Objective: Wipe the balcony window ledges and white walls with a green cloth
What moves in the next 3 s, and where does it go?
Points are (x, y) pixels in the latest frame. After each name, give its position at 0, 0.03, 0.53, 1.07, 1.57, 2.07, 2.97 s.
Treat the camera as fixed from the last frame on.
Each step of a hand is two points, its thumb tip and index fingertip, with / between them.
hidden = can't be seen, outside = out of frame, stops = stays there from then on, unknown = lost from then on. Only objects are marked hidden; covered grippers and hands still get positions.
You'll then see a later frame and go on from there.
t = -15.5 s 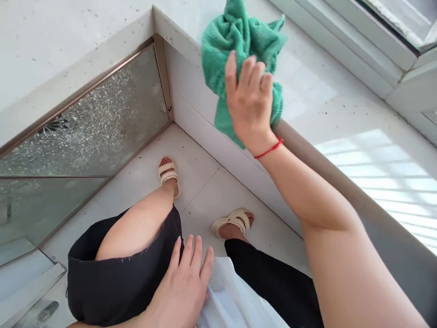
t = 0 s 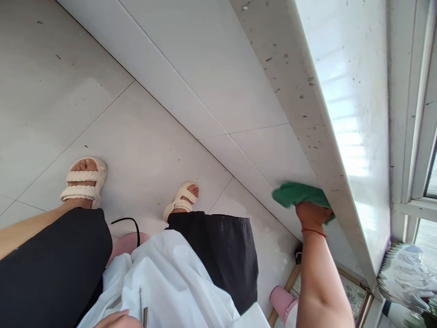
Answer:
green cloth: hidden hidden (196, 41) (251, 167) (143, 58) (215, 153) (191, 135)
left hand: (107, 175)/(92, 154) (107, 175)/(92, 154) (98, 170)/(90, 160) (96, 165)/(89, 160) (96, 168)/(95, 162) unknown

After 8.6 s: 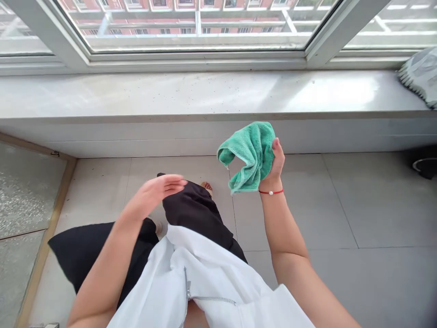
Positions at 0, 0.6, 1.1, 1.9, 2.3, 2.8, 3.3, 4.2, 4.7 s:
green cloth: (249, 155) (133, 169) (189, 184) (128, 109) (116, 99) (307, 95) (120, 104) (110, 98) (241, 87)
left hand: (161, 178)/(181, 179) (120, 173)/(123, 161) (162, 181)/(164, 180) (173, 179)/(180, 168) (201, 186)/(203, 183) (171, 191)/(178, 179) (174, 197)/(183, 184) (165, 206)/(175, 192) (165, 194)/(173, 186)
right hand: (274, 135)/(255, 136) (147, 152)/(175, 159) (200, 168)/(210, 163) (112, 106)/(109, 94) (110, 94)/(107, 84) (291, 66)/(310, 76) (107, 116)/(107, 99) (93, 104)/(92, 90) (235, 83)/(236, 76)

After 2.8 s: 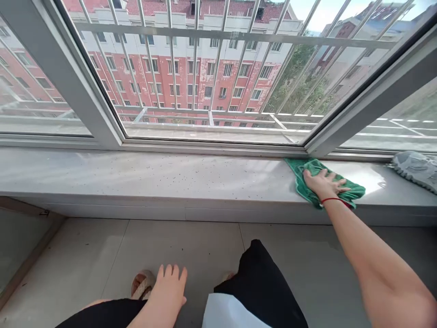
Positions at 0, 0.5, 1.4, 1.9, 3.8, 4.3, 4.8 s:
green cloth: (323, 184) (139, 179) (130, 171) (254, 167) (131, 150) (277, 157) (262, 167)
left hand: (177, 298)/(186, 270) (182, 315)/(193, 282) outside/(181, 296) (168, 303)/(178, 282) unknown
right hand: (301, 160)/(316, 165) (123, 193)/(127, 174) (112, 179)/(116, 164) (249, 165)/(248, 158) (131, 150)/(124, 150) (278, 158)/(271, 149) (256, 167)/(249, 155)

